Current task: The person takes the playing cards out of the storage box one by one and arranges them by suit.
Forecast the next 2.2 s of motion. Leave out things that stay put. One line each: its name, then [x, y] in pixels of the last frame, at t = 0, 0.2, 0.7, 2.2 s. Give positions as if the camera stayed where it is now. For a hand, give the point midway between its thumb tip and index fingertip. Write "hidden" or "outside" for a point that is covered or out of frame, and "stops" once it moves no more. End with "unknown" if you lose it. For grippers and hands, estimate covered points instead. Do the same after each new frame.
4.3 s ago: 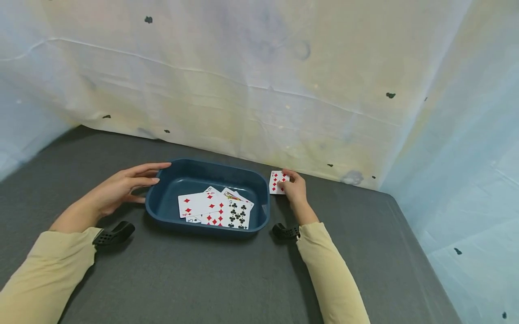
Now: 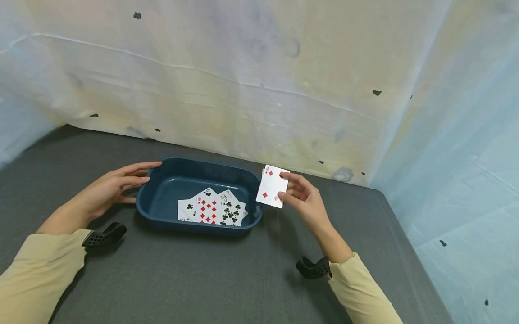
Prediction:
two of diamonds card: [272, 186] [279, 193] [271, 207] [267, 218]
right hand: [276, 186] [282, 192] [271, 206] [232, 178]

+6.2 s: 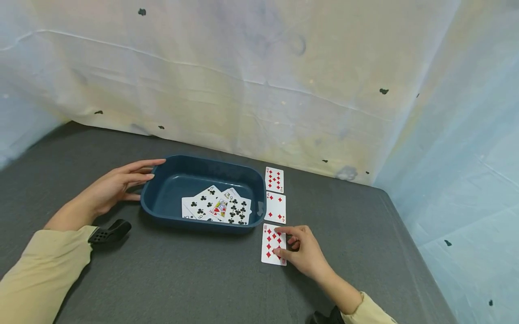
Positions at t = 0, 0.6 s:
right hand: [272, 243] [250, 196]

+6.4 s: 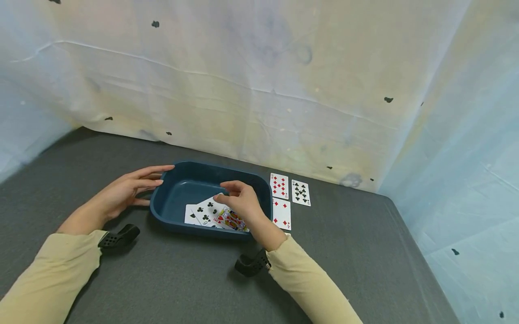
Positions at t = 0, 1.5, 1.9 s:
six of clubs card: [209, 211] [193, 204] [215, 186]
right hand: [214, 192] [196, 197] [221, 175]

